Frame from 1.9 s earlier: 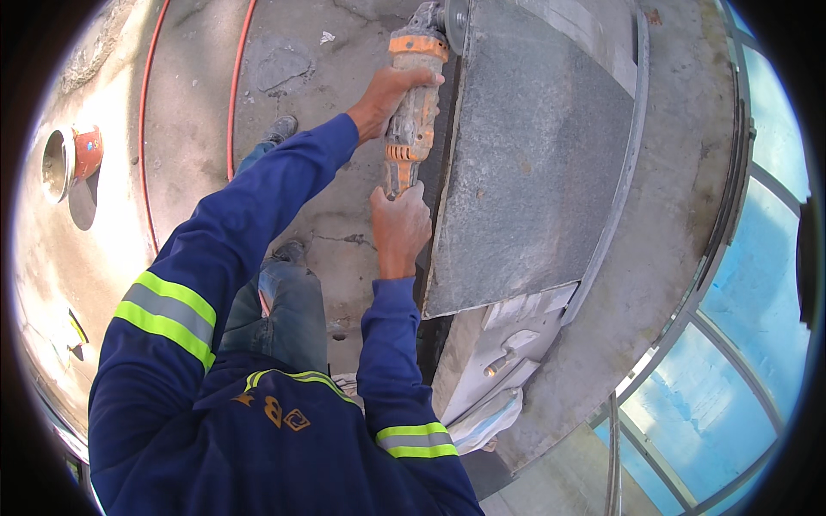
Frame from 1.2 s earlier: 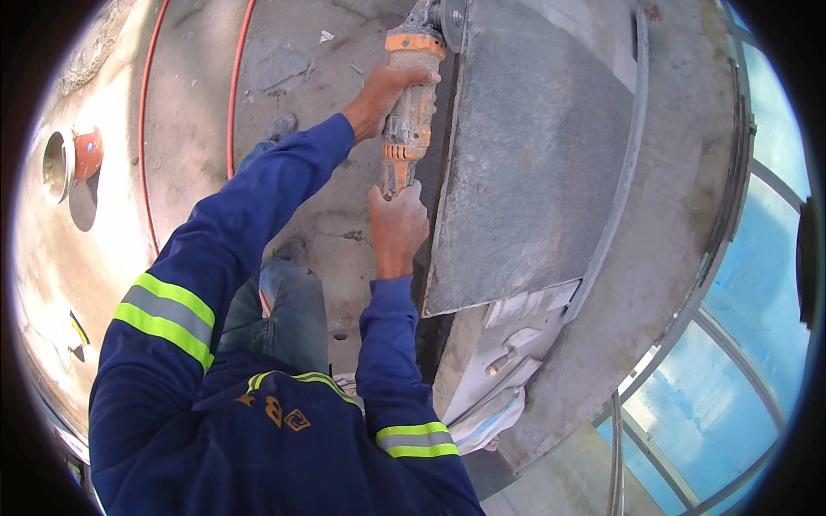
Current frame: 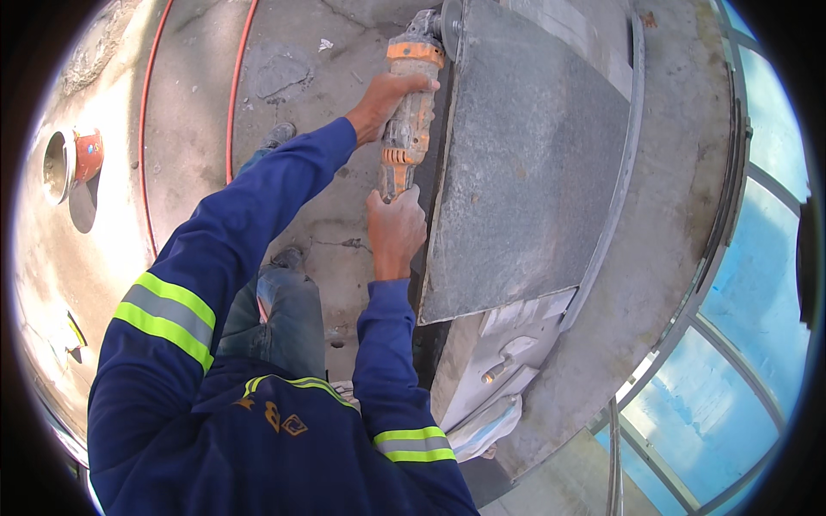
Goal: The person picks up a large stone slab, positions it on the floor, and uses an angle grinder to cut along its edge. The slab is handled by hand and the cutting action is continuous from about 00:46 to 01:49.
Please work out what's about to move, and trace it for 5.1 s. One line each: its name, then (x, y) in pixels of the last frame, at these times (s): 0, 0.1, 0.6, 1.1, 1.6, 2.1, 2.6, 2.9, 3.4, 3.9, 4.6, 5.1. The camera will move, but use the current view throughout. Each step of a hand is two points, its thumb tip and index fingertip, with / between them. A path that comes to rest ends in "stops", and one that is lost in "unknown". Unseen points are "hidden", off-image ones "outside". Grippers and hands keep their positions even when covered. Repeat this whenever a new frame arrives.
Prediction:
orange and grey angle grinder: (409, 110) (409, 107) (405, 116) (407, 113) (407, 114) (405, 121) (408, 117) (404, 122) (407, 119) (403, 124) (407, 120) (403, 128)
left hand: (436, 86)/(430, 89) (436, 85)/(431, 88) (432, 93)/(427, 94) (434, 90)/(430, 93) (433, 91)/(429, 93) (430, 97)/(426, 98) (433, 92)/(429, 94) (429, 100)/(425, 99) (433, 96)/(428, 99) (430, 101)/(425, 102) (434, 97)/(428, 98) (428, 105)/(425, 104)
right hand: (378, 194)/(401, 200) (377, 193)/(403, 198) (374, 201)/(397, 209) (377, 198)/(401, 205) (376, 197)/(400, 203) (376, 205)/(398, 211) (378, 201)/(401, 207) (372, 207)/(396, 213) (376, 204)/(399, 210) (373, 210)/(397, 215) (378, 205)/(400, 210) (374, 212)/(396, 217)

